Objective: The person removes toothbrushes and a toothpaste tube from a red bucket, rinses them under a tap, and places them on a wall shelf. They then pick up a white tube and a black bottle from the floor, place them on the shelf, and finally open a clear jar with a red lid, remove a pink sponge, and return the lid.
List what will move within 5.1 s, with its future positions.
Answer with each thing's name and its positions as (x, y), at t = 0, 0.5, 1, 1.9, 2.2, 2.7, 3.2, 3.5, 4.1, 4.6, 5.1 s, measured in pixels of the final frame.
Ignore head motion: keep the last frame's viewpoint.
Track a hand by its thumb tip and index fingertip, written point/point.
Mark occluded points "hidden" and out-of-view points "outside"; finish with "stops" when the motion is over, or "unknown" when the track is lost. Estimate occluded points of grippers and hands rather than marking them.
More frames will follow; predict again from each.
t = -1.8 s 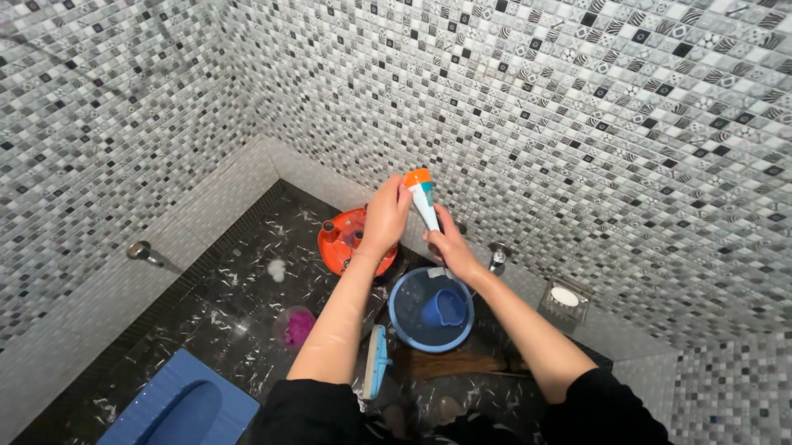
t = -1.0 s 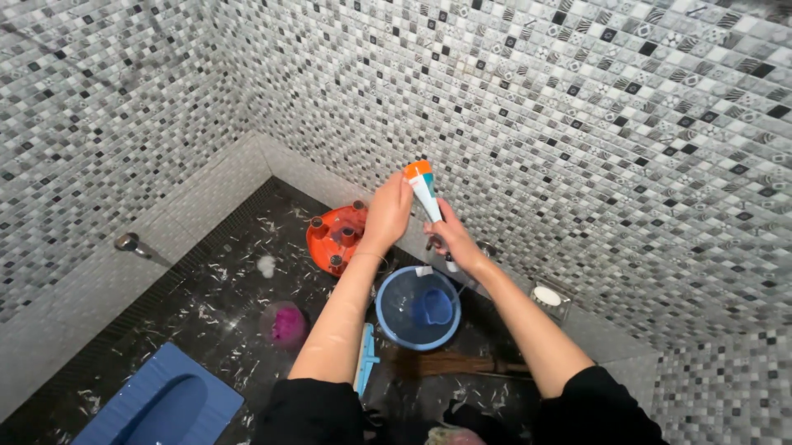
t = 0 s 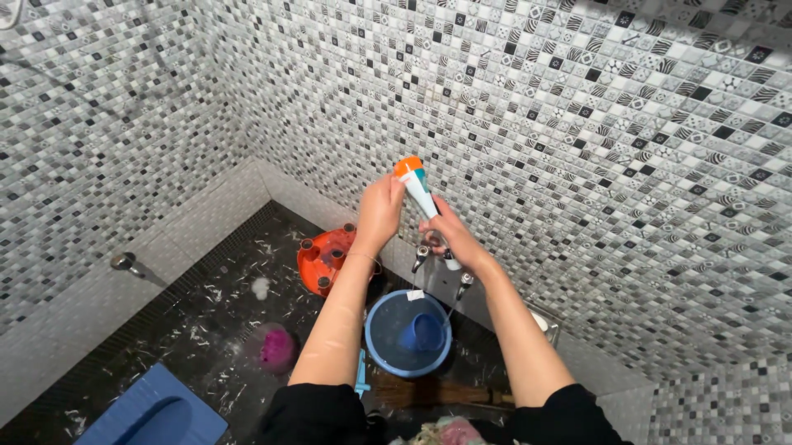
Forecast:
white and teal face wash tube with orange cap: (417, 188) (454, 174) (449, 194) (468, 107) (480, 94) (532, 67) (619, 41) outside outside outside outside
black Pond's tube: (448, 252) (457, 234) (481, 239) (527, 130) (538, 113) (561, 123) (629, 103) outside outside outside outside
left hand: (398, 179)/(402, 186) (387, 196)/(386, 206) (426, 205)/(437, 169) (478, 115)/(482, 141) (517, 92)/(510, 118) (526, 43)/(534, 86) (603, 3)/outside outside outside outside outside
right hand: (424, 223)/(421, 196) (455, 184)/(438, 179) (465, 170)/(440, 206) (545, 108)/(545, 112) (549, 87)/(557, 81) (533, 106)/(557, 116) (591, 72)/(589, 99) outside outside outside outside

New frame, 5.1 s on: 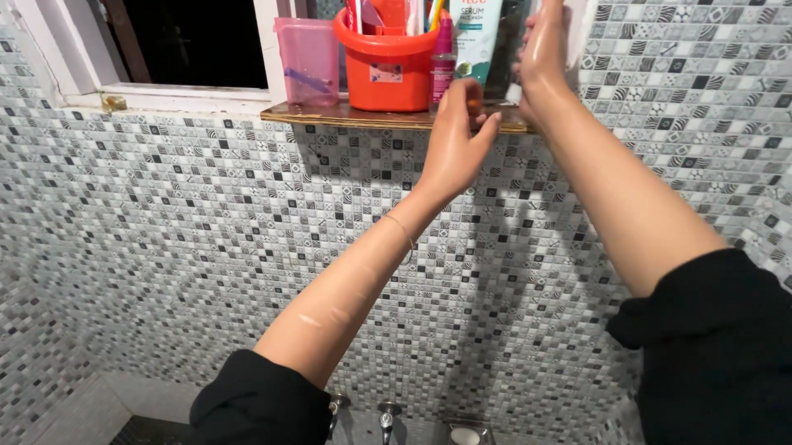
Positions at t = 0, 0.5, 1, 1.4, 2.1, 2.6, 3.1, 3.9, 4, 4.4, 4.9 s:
white and teal face wash tube with orange cap: (473, 43) (476, 38) (467, 39) (451, 44) (470, 0) stops
black Pond's tube: (521, 56) (444, 41) (416, 71) (408, 88) (481, 56) (463, 66) (463, 61) (452, 47) (455, 50) (466, 49) (466, 50)
small pink spray bottle: (442, 62) (442, 62) (442, 62) (442, 62) (442, 62) (442, 62) (442, 62) (480, 24) (520, 21) (510, 53) (510, 55)
left hand: (496, 119)/(482, 87) (459, 82)/(456, 71) (423, 102)/(428, 110) (417, 115)/(422, 121) (437, 78)/(460, 73) (404, 113)/(411, 129) (416, 118)/(408, 95) (471, 79)/(453, 53) (464, 87)/(442, 55) (476, 96)/(448, 88) (474, 93)/(446, 94)
right hand: outside/(533, 23) (485, 36)/(496, 25) (472, 64)/(481, 56) (458, 69)/(461, 47) (455, 74)/(460, 84) (457, 92)/(468, 91) (475, 58)/(494, 54) (464, 52)/(467, 39) (498, 44)/(509, 33) (497, 84)/(519, 87) (488, 92)/(516, 86)

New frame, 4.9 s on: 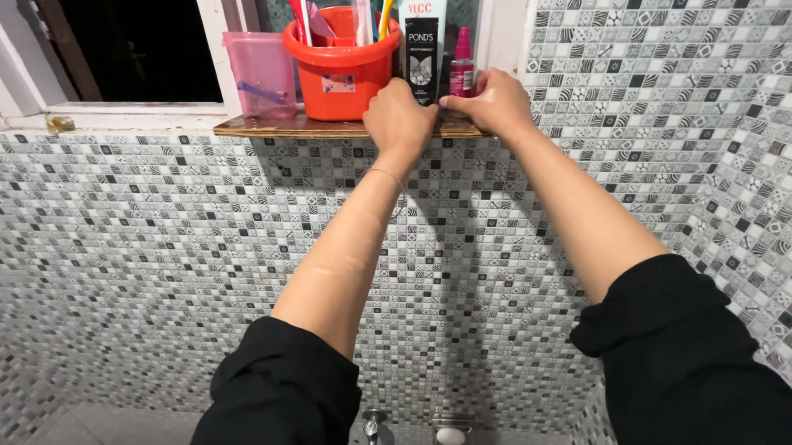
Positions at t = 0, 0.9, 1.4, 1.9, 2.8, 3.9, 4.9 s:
black Pond's tube: (421, 64) (420, 86) (420, 86) hidden hidden hidden hidden
small pink spray bottle: (462, 68) (460, 86) (460, 86) hidden hidden hidden hidden
left hand: (432, 104)/(406, 106) (424, 158)/(417, 136) (333, 220)/(343, 238) (198, 317)/(275, 302) (161, 406)/(187, 375) outside outside
right hand: (445, 103)/(472, 96) (418, 117)/(404, 118) (307, 260)/(287, 256) (249, 337)/(254, 334) (250, 349)/(167, 377) (251, 429)/(239, 415) outside

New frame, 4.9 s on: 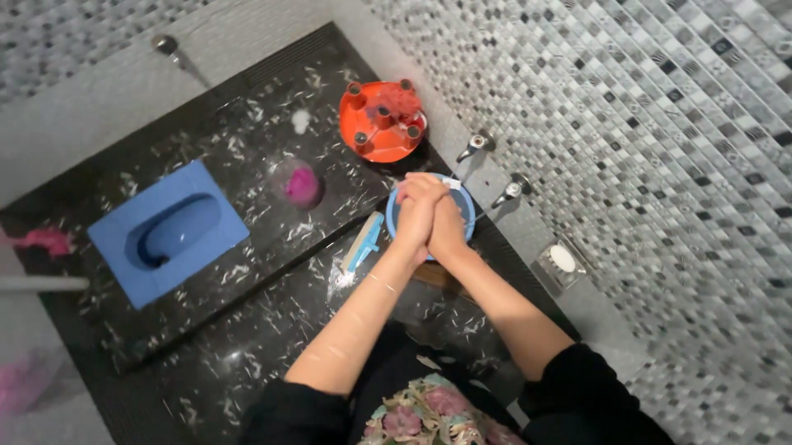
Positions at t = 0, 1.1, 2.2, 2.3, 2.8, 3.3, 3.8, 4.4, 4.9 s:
left hand: (440, 189)/(446, 189) (216, 131)/(243, 158) (129, 227)/(153, 242) (119, 247)/(141, 261) outside outside outside outside outside
right hand: (419, 194)/(405, 184) (251, 167)/(246, 158) (233, 176)/(228, 167) (218, 189)/(212, 180) (71, 284)/(65, 273) outside outside outside outside

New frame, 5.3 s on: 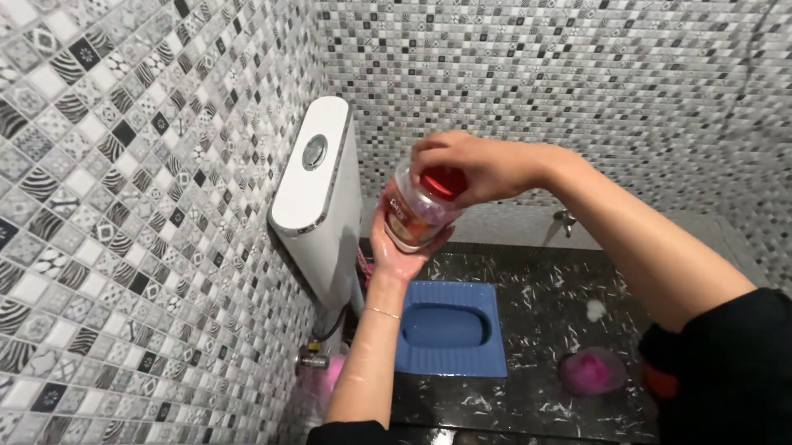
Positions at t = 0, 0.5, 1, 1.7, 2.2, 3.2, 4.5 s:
clear oats jar with red label: (416, 208) (425, 203) (435, 215) (476, 222) (487, 229) (489, 239) (520, 251)
red jar lid: (443, 179) (466, 176) (479, 191) (527, 202) (537, 219) hidden (536, 288)
left hand: (379, 191)/(411, 186) (386, 178)/(413, 176) (402, 193)/(425, 198) (447, 193)/(471, 207) (459, 204)/(480, 217) (452, 224)/(481, 222) (485, 224)/(511, 232)
right hand: (458, 208)/(418, 177) (430, 186)/(429, 127) (477, 226)/(458, 171) (520, 215)/(500, 220) (522, 250)/(520, 189) (510, 244)/(509, 244) (572, 229)/(566, 237)

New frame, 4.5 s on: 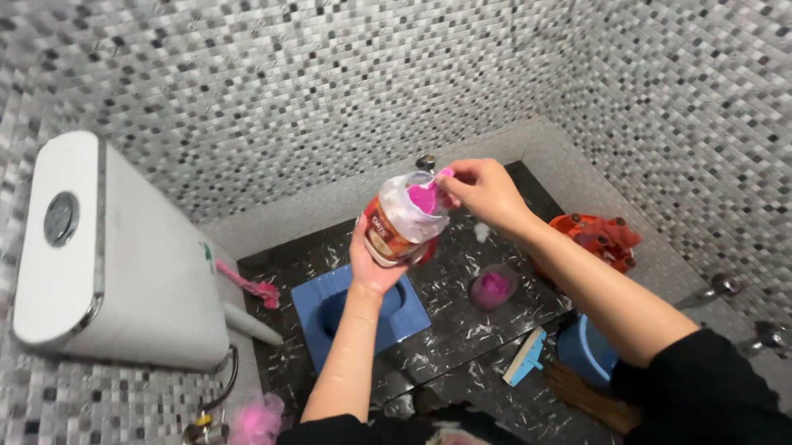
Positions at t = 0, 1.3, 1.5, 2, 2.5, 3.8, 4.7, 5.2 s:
clear oats jar with red label: (402, 220) (464, 146) (458, 147) (424, 163) (376, 180) (247, 246) (102, 264) (115, 278)
red jar lid: (428, 251) (482, 171) (478, 171) (454, 180) (420, 178) (268, 196) (8, 250) (54, 248)
pink plastic scoop: (424, 195) (537, 72) (479, 107) (419, 175) (367, 182) hidden hidden (109, 265)
left hand: (361, 205)/(390, 201) (425, 152)/(445, 155) (416, 152)/(437, 155) (374, 177)/(395, 166) (322, 201)/(349, 182) (224, 235)/(240, 224) (183, 271)/(144, 271) (268, 208)/(260, 203)
right hand: (439, 183)/(437, 192) (544, 55)/(542, 62) (477, 94)/(474, 101) (438, 123)/(434, 106) (389, 191)/(379, 151) (255, 168)/(243, 162) (67, 235)/(41, 166) (235, 236)/(227, 213)

